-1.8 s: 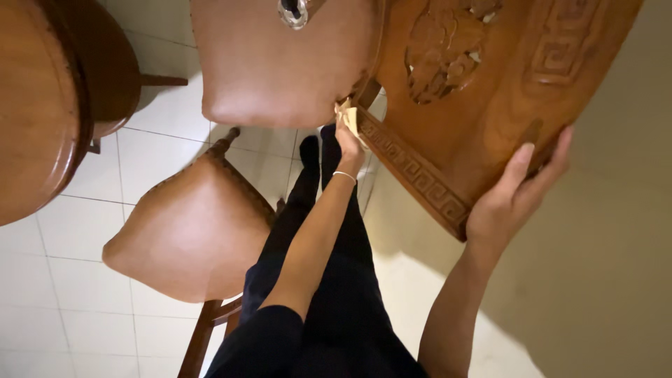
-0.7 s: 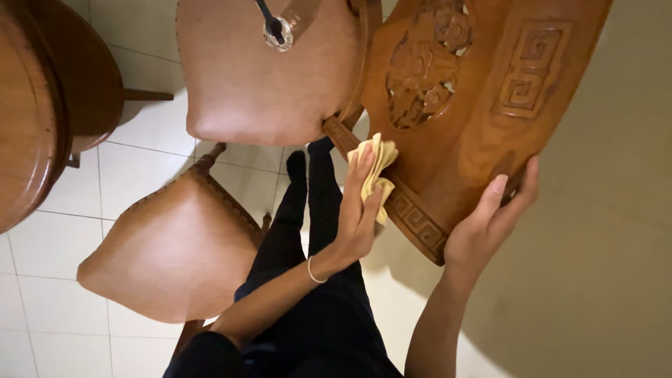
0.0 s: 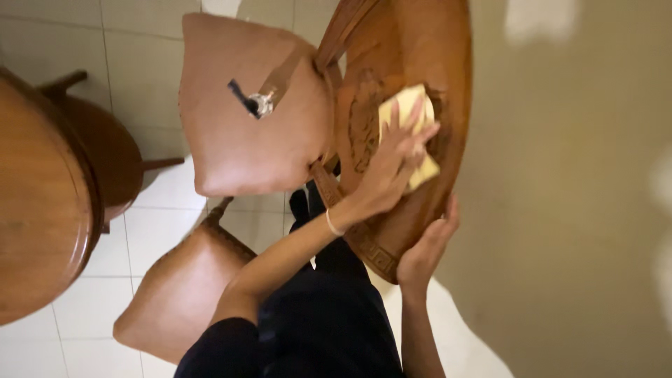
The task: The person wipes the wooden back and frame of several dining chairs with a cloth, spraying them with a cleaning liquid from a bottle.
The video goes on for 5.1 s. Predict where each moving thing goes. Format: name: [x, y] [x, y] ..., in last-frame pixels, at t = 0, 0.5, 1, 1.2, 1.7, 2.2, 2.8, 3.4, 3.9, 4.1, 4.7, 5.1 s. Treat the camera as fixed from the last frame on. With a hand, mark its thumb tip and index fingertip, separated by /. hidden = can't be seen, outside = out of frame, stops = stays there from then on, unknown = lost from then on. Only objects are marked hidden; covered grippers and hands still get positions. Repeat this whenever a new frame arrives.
yellow cleaning cloth: [407, 131] outside [457, 80] [449, 148] [415, 242] [419, 229] [450, 111] outside outside outside [361, 40] [345, 55]
left hand: [423, 154]/[442, 126] outside [495, 115]/[486, 116] [479, 188]/[479, 183] [431, 297]/[438, 281] [392, 262]/[398, 234] [420, 153]/[429, 124] [405, 4]/outside [450, 207]/[416, 145] [449, 208]/[403, 148] [357, 242]/[355, 194] [359, 252]/[366, 204]
right hand: [442, 222]/[452, 195] [429, 215]/[446, 193] [457, 225]/[458, 194] [476, 225]/[461, 195] [452, 281]/[463, 251] [398, 243]/[452, 220] [434, 126]/[484, 99] outside outside outside [337, 34]/[345, 21] [324, 56]/[325, 45]

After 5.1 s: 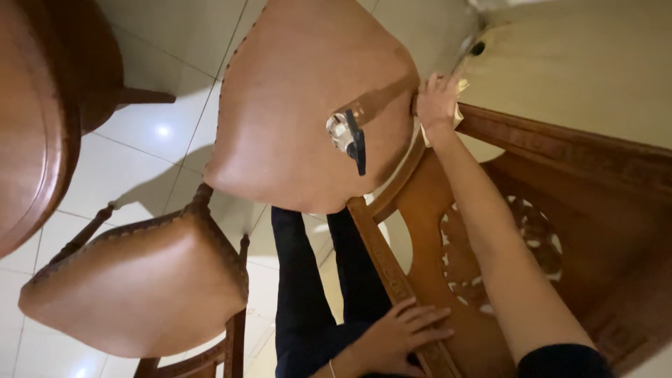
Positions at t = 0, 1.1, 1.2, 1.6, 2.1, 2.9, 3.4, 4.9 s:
yellow cleaning cloth: [449, 108] [515, 139] [539, 148] [642, 161] outside outside outside outside
left hand: outside/[449, 331] [427, 371]/[445, 320] [424, 369]/[442, 315] [424, 372]/[435, 298] [411, 352]/[438, 293] [417, 359]/[453, 305] [410, 354]/[442, 298] outside/[575, 356]
right hand: [427, 97]/[432, 83] [483, 119]/[526, 121] [504, 126]/[550, 128] [609, 141]/[651, 141] [661, 175]/outside outside outside outside

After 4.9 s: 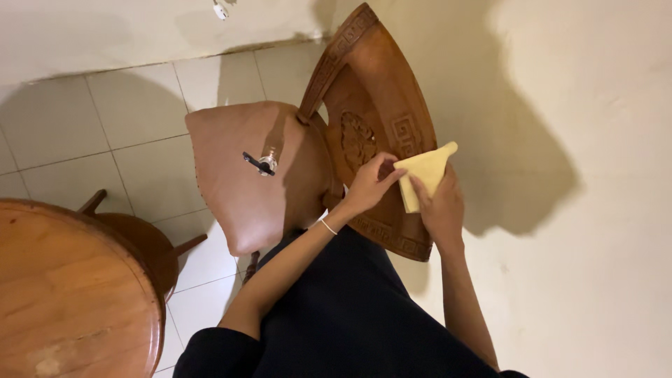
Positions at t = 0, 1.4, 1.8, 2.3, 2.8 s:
yellow cleaning cloth: [423, 172] [412, 123] [422, 206] [418, 207] [406, 117]
left hand: [404, 170]/[396, 157] [396, 119]/[391, 116] [404, 200]/[400, 196] [400, 203]/[393, 199] [384, 119]/[376, 117]
right hand: [412, 178]/[443, 159] [403, 121]/[431, 91] [411, 204]/[451, 185] [408, 204]/[447, 176] [391, 116]/[424, 75]

